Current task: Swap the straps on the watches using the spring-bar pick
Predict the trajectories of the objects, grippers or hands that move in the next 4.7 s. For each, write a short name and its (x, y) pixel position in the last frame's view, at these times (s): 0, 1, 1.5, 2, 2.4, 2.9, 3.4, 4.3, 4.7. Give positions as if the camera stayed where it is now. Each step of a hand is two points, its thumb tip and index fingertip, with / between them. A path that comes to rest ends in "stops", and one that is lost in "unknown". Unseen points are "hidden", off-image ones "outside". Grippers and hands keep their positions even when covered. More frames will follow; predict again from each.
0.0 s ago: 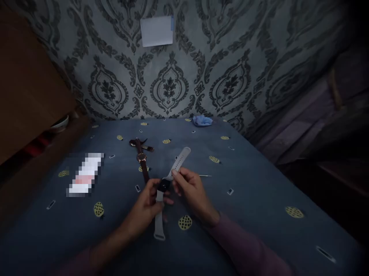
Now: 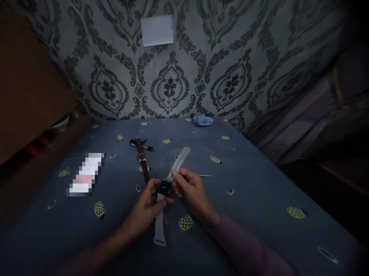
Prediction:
black smartwatch with light gray strap: (165, 187) (167, 192) (166, 192) (166, 194) (168, 199) (168, 200) (162, 197) stops
thin metal spring-bar pick: (204, 176) (204, 176) (204, 176) (204, 176) (203, 176) (203, 176) (202, 176) (194, 183) (193, 185)
left hand: (171, 199)/(166, 186) (177, 214)/(173, 177) (177, 214)/(171, 176) (176, 215)/(169, 178) (180, 225)/(175, 186) (177, 232)/(180, 186) (172, 220)/(170, 184) (174, 213)/(168, 184) (173, 214)/(168, 184)

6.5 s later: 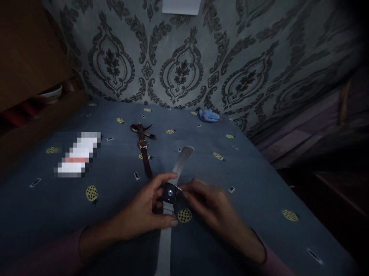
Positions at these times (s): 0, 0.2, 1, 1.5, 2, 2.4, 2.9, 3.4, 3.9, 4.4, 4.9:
black smartwatch with light gray strap: (170, 193) (170, 192) (175, 191) (175, 192) (169, 191) (165, 187) (165, 192) (164, 202) (161, 212) (159, 211) (160, 206)
thin metal spring-bar pick: (182, 191) (185, 186) (187, 160) (184, 162) (182, 163) (191, 168) (187, 180) (179, 182) (176, 194) (176, 192) (176, 187)
left hand: (179, 225)/(177, 178) (178, 223)/(176, 177) (186, 200)/(185, 196) (187, 205)/(181, 189) (181, 202)/(174, 173) (176, 197)/(169, 167) (176, 202)/(172, 175) (176, 208)/(171, 186) (167, 230)/(163, 200) (161, 258)/(170, 225) (140, 263)/(167, 218)
right hand: (184, 192)/(180, 198) (187, 185)/(185, 194) (184, 158)/(180, 166) (183, 159)/(179, 167) (178, 160)/(177, 167) (193, 169)/(191, 169) (186, 179)/(180, 179) (177, 178)/(171, 189) (174, 190)/(164, 197) (174, 187)/(165, 196) (175, 183)/(168, 194)

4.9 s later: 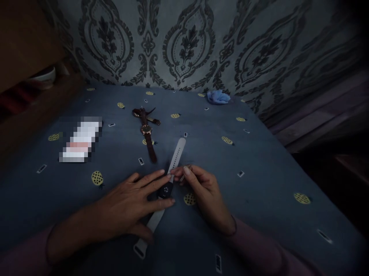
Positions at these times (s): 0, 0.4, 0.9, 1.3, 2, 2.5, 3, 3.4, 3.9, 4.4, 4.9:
black smartwatch with light gray strap: (165, 190) (166, 190) (166, 191) (165, 191) (165, 191) (165, 191) (162, 193) (161, 187) (170, 202) (163, 213) (168, 224)
thin metal spring-bar pick: (183, 172) (184, 173) (178, 175) (177, 176) (176, 182) (174, 181) (172, 169) (180, 170) (193, 168) (200, 175) (217, 192)
left hand: (148, 240)/(173, 201) (151, 243)/(176, 203) (153, 245)/(177, 203) (153, 245)/(177, 203) (155, 245)/(177, 202) (155, 245)/(176, 204) (153, 240)/(173, 206) (164, 204)/(165, 189) (179, 231)/(166, 242) (171, 241)/(175, 223) (173, 237)/(173, 238)
right hand: (182, 167)/(174, 178) (183, 166)/(175, 177) (176, 169)/(171, 179) (176, 170)/(171, 180) (175, 176)/(170, 185) (174, 177)/(168, 185) (171, 163)/(165, 171) (182, 156)/(173, 161) (192, 150)/(182, 154) (201, 156)/(182, 158) unknown

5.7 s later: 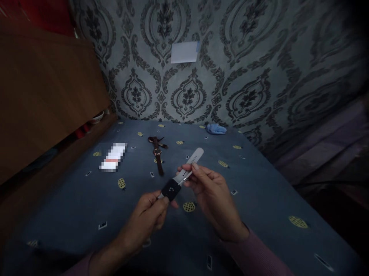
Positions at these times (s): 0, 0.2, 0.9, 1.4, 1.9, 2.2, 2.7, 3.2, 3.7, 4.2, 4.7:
black smartwatch with light gray strap: (171, 189) (172, 190) (174, 192) (176, 193) (179, 191) (183, 189) (184, 190) (178, 199) (179, 203) (177, 203) (175, 202)
thin metal spring-bar pick: (188, 175) (189, 177) (195, 175) (198, 179) (201, 170) (205, 166) (203, 167) (195, 172) (194, 176) (192, 176) (189, 175)
left hand: (174, 195)/(174, 208) (175, 194)/(176, 208) (176, 196)/(177, 211) (178, 197)/(179, 211) (183, 197)/(181, 209) (186, 195)/(189, 206) (193, 198)/(195, 194) (194, 186)/(191, 193) (194, 191)/(191, 196) (188, 194)/(190, 191) (186, 191)/(187, 195)
right hand: (190, 163)/(183, 167) (191, 164)/(184, 168) (194, 167)/(185, 170) (201, 168)/(189, 173) (201, 160)/(191, 167) (207, 154)/(195, 163) (208, 152)/(194, 162) (197, 157)/(185, 170) (199, 159)/(184, 171) (195, 158)/(183, 171) (191, 160)/(180, 171)

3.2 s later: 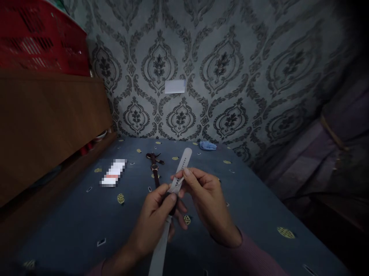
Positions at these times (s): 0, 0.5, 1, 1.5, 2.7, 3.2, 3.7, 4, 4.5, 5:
black smartwatch with light gray strap: (171, 202) (171, 204) (169, 205) (168, 205) (146, 232) (144, 229) (149, 225) stops
thin metal spring-bar pick: (182, 179) (181, 182) (180, 183) (178, 182) (155, 203) (165, 207) (160, 206) (160, 208) (160, 210) (160, 211)
left hand: (182, 190)/(181, 198) (182, 195)/(181, 200) (178, 197)/(180, 197) (176, 195)/(179, 200) (166, 246)/(150, 202) (162, 240)/(147, 203) (162, 235)/(151, 203) stops
right hand: (182, 168)/(175, 179) (183, 168)/(175, 179) (181, 169)/(174, 179) (179, 170)/(172, 180) (155, 191)/(153, 197) (168, 195)/(162, 201) (159, 200)/(156, 205) (158, 204)/(156, 209) (157, 206)/(156, 212) (156, 208)/(154, 213)

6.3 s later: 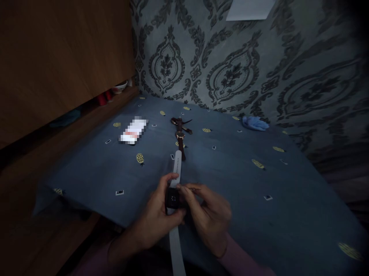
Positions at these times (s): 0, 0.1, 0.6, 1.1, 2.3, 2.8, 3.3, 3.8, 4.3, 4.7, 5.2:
black smartwatch with light gray strap: (172, 198) (172, 198) (173, 198) (174, 199) (178, 190) (190, 198) (188, 208) (200, 225) (204, 230) (202, 228) (226, 238)
thin metal spring-bar pick: (189, 189) (189, 189) (189, 189) (185, 178) (196, 182) (204, 173) (207, 181) (247, 212) (249, 216) (244, 213) (333, 264)
left hand: (184, 210)/(178, 177) (184, 211)/(178, 177) (183, 210)/(178, 178) (186, 209)/(181, 180) (189, 191)/(187, 190) (194, 201)/(176, 173) (204, 213)/(194, 187) (218, 232)/(199, 185) (230, 237)/(197, 184) (223, 234)/(196, 184) (253, 252)/(224, 185)
right hand: (183, 185)/(178, 191) (183, 186)/(178, 192) (185, 185)/(180, 191) (186, 169)/(183, 179) (192, 176)/(188, 183) (204, 165)/(197, 180) (209, 171)/(199, 183) (232, 204)/(230, 217) (233, 209)/(235, 223) (232, 206)/(230, 220) (308, 241)/(308, 266)

